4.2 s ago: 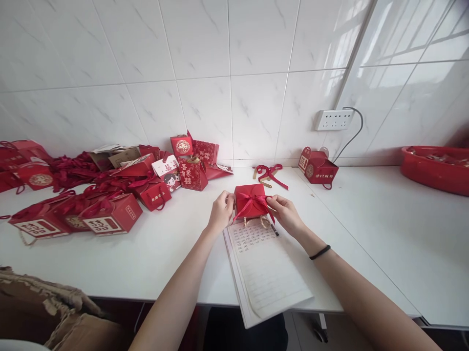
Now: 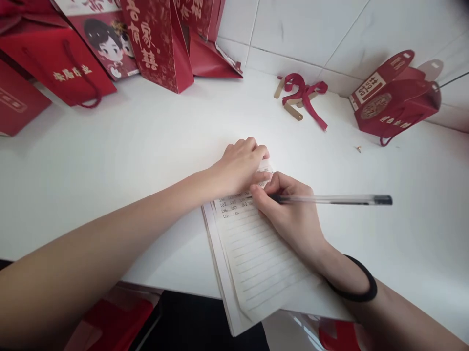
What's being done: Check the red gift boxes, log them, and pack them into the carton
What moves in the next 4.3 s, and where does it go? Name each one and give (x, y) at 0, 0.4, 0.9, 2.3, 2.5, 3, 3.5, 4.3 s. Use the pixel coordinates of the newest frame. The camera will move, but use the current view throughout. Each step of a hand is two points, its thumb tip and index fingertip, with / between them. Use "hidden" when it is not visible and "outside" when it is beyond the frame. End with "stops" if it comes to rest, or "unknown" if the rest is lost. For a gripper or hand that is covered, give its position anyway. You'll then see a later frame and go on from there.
clear pen with black ends: (326, 199) (317, 191) (321, 193) (356, 170) (310, 167) (314, 160) (309, 159) hidden
red floral gift box with gold strap: (158, 41) (158, 41) (158, 41) (158, 41) (158, 41) (158, 41) (146, 54) hidden
left hand: (267, 174)/(265, 165) (272, 172)/(268, 163) (272, 174)/(267, 163) (270, 169)/(262, 160) (239, 131)/(240, 129) (134, 68)/(108, 13) outside unknown
right hand: (254, 187)/(271, 202) (257, 192)/(274, 208) (259, 193)/(272, 210) (326, 133)/(308, 151) (305, 151)/(307, 142) (312, 138)/(302, 148) (311, 136)/(299, 148) unknown

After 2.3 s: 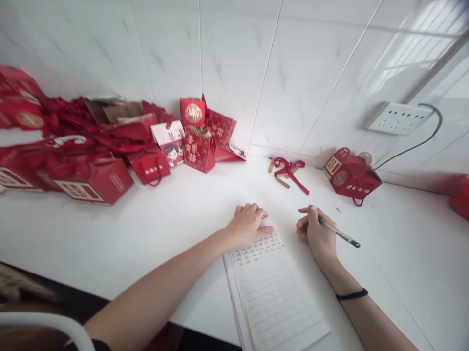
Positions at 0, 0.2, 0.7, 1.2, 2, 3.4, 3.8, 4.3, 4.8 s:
clear pen with black ends: (333, 229) (304, 225) (305, 219) (301, 219) hidden hidden hidden hidden hidden
red floral gift box with gold strap: (199, 150) (199, 150) (199, 150) (195, 154) outside hidden hidden hidden hidden
left hand: (273, 226)/(267, 218) (249, 198)/(250, 196) (189, 163)/(184, 143) (201, 137)/(200, 138) unknown
right hand: (306, 203)/(299, 212) (297, 213)/(298, 205) (299, 204)/(296, 210) (298, 203)/(294, 210) unknown

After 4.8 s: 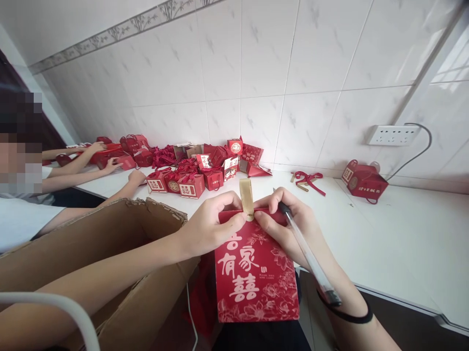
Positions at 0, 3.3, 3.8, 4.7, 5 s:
clear pen with black ends: (306, 250) (336, 259) (333, 260) (317, 208) (316, 210)
right hand: (257, 211)/(275, 216) (329, 239)/(332, 244) (330, 239)/(332, 245) (291, 209)/(298, 217) (293, 216)/(302, 220)

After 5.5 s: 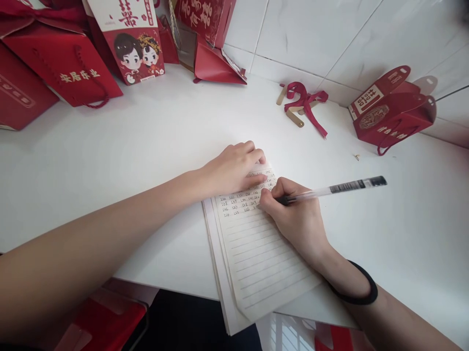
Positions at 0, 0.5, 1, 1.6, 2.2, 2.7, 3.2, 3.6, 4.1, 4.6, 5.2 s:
clear pen with black ends: (325, 192) (324, 192) (366, 172) (335, 169) (330, 170) (327, 182) hidden (244, 209) (250, 223) (261, 308) outside
red gift box with bow and red cord handles: (67, 64) (67, 64) (67, 64) (67, 64) (67, 64) (129, 174) (84, 330) (131, 276) (127, 278) (105, 309) (112, 302)
left hand: (264, 178)/(263, 167) (264, 178)/(262, 166) (261, 175)/(259, 164) (115, 38)/outside (72, 80)/(34, 42) (87, 207)/(85, 118) unknown
right hand: (267, 193)/(285, 207) (267, 195)/(286, 209) (316, 147)/(314, 167) (318, 147)/(304, 158) (315, 151)/(301, 162) (324, 156)/(304, 164) unknown

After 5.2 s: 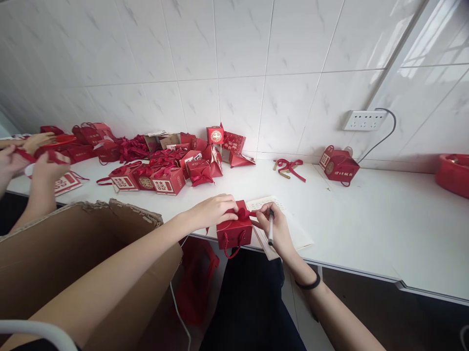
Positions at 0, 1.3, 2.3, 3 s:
clear pen with black ends: (271, 226) (270, 245) (294, 250) (260, 211)
left hand: (238, 216)/(237, 217) (235, 213)/(234, 214) (235, 212)/(233, 211) (222, 202)/(217, 213)
right hand: (254, 210)/(263, 214) (256, 223)/(264, 226) (274, 222)/(280, 225) (243, 202)/(245, 201)

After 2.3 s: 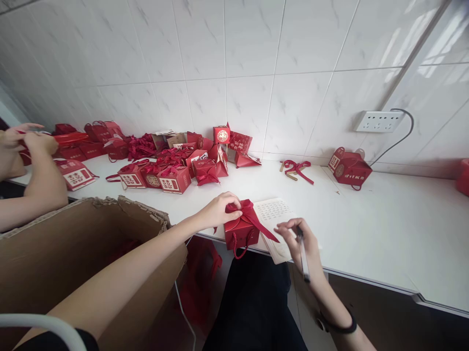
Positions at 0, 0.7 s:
clear pen with black ends: (303, 254) (267, 213)
left hand: (241, 213)/(239, 211) (228, 202)/(223, 213)
right hand: (282, 225)/(287, 228) (250, 203)/(251, 202)

